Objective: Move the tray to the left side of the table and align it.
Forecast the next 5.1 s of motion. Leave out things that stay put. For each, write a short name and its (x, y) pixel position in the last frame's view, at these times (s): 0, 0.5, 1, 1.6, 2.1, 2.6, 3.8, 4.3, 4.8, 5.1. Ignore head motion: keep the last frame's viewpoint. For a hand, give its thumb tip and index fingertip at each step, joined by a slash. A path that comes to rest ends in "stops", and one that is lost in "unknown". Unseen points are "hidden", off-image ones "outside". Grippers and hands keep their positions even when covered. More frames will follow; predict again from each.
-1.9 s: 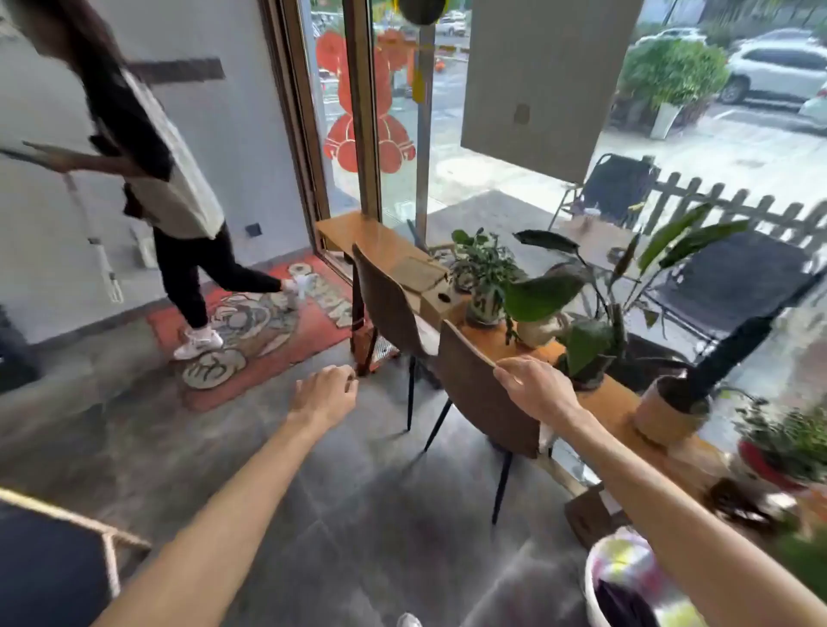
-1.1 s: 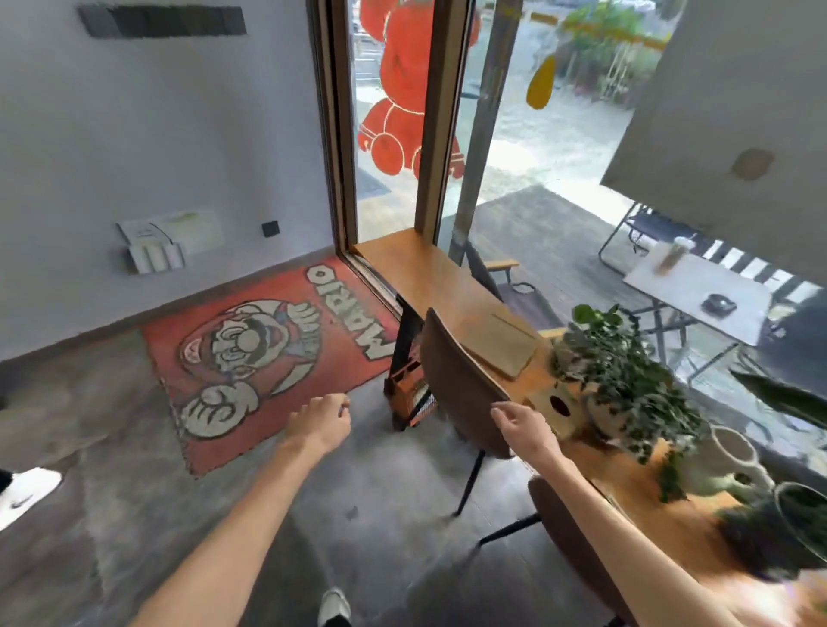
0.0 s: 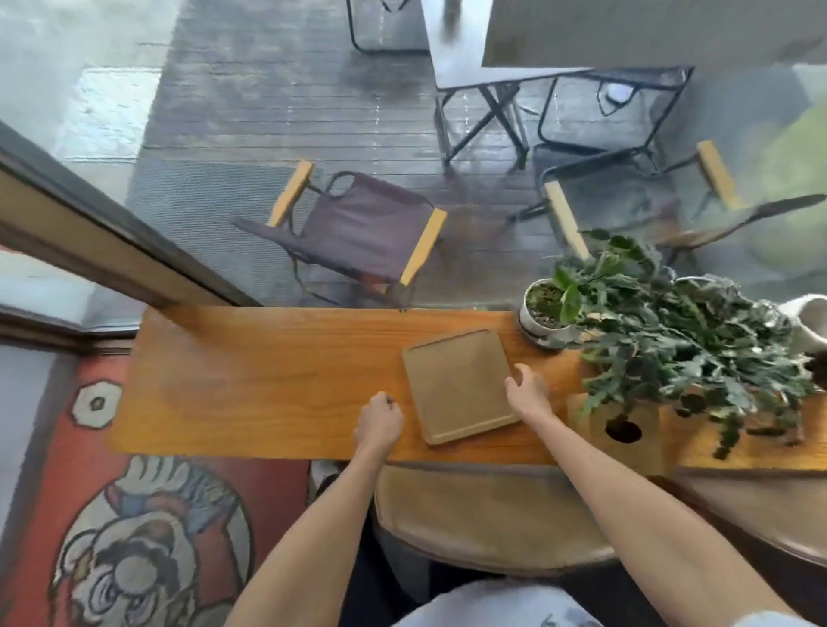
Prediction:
square wooden tray: (460, 385) (383, 375) (232, 362) (236, 365) (244, 365) (249, 361) (245, 357) stops
left hand: (393, 404)/(392, 404) (335, 381)/(326, 364) (171, 375)/(167, 357) (194, 393)/(176, 355) (198, 412)/(198, 367) (197, 408)/(199, 368) stops
right hand: (512, 378)/(519, 369) (413, 393)/(433, 371) (254, 378)/(278, 349) (233, 399)/(275, 358) (248, 410)/(275, 369) (256, 405)/(280, 366) stops

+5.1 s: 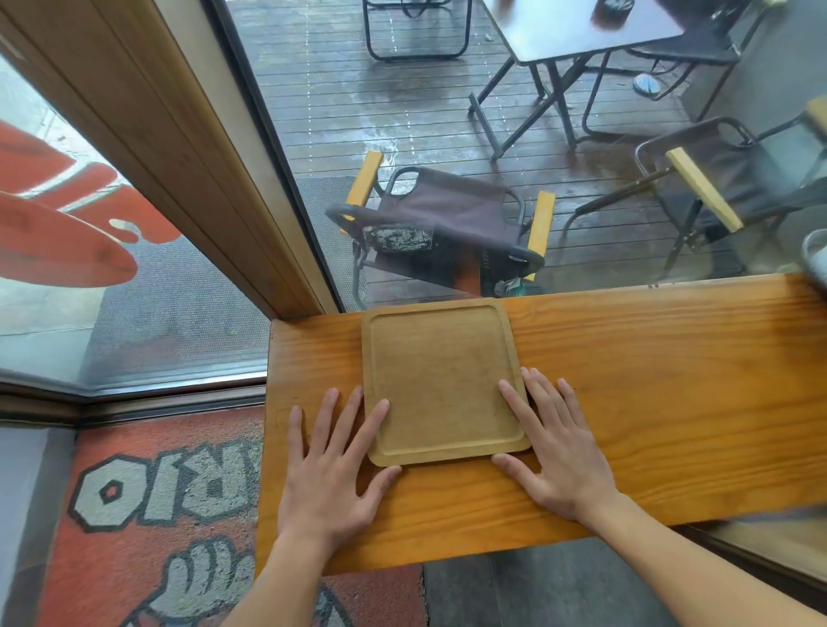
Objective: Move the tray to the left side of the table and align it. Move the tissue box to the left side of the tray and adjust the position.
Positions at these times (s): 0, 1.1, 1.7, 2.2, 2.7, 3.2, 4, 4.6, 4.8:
wooden tissue box with oval hole: hidden outside outside (575, 341) (273, 360) (290, 353) (309, 348) stops
left hand: (396, 468)/(379, 403) outside outside/(810, 349) (579, 316)/(508, 304) (243, 356)/(235, 348) (260, 344)/(255, 338) (281, 311)/(263, 326) (270, 318)/(277, 336) (269, 319)/(275, 334)
right hand: (497, 451)/(507, 383) outside outside (591, 334)/(590, 342) (289, 381)/(294, 359) (451, 373)/(456, 327) (493, 376)/(526, 337) (333, 344)/(347, 333) (335, 343)/(355, 334)

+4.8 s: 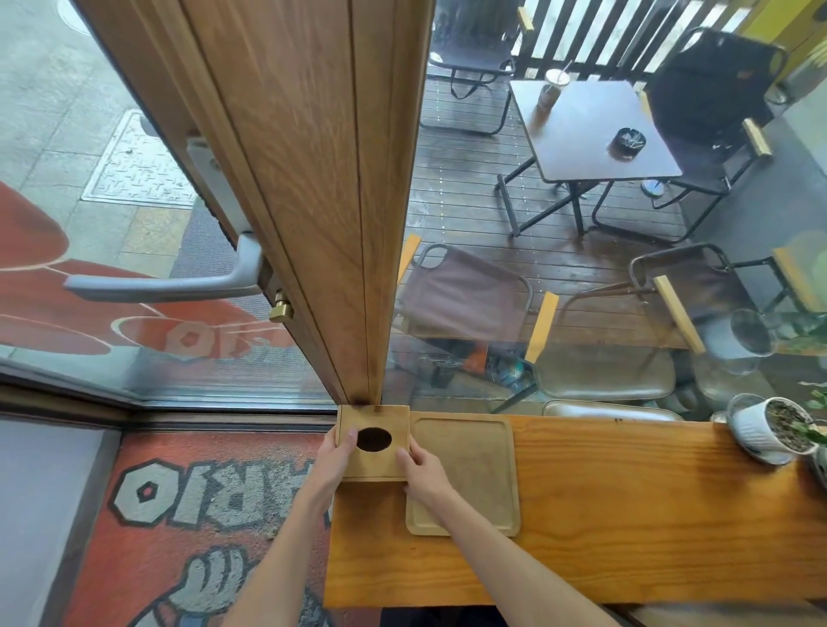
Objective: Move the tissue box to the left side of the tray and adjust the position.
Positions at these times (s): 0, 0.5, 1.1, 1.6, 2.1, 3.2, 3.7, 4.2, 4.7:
left hand: (356, 426)/(350, 426) (357, 421)/(354, 421) (357, 424)/(349, 422) (359, 424)/(344, 420) (362, 425)/(346, 419) (316, 435)/(308, 439) (412, 516)/(404, 508) (407, 515)/(404, 497) (404, 517)/(407, 498)
right hand: (397, 448)/(406, 435) (401, 448)/(410, 432) (484, 442)/(487, 438) (497, 455)/(513, 450) (504, 458)/(513, 451) (517, 462)/(520, 456) (511, 502)/(516, 500) stops

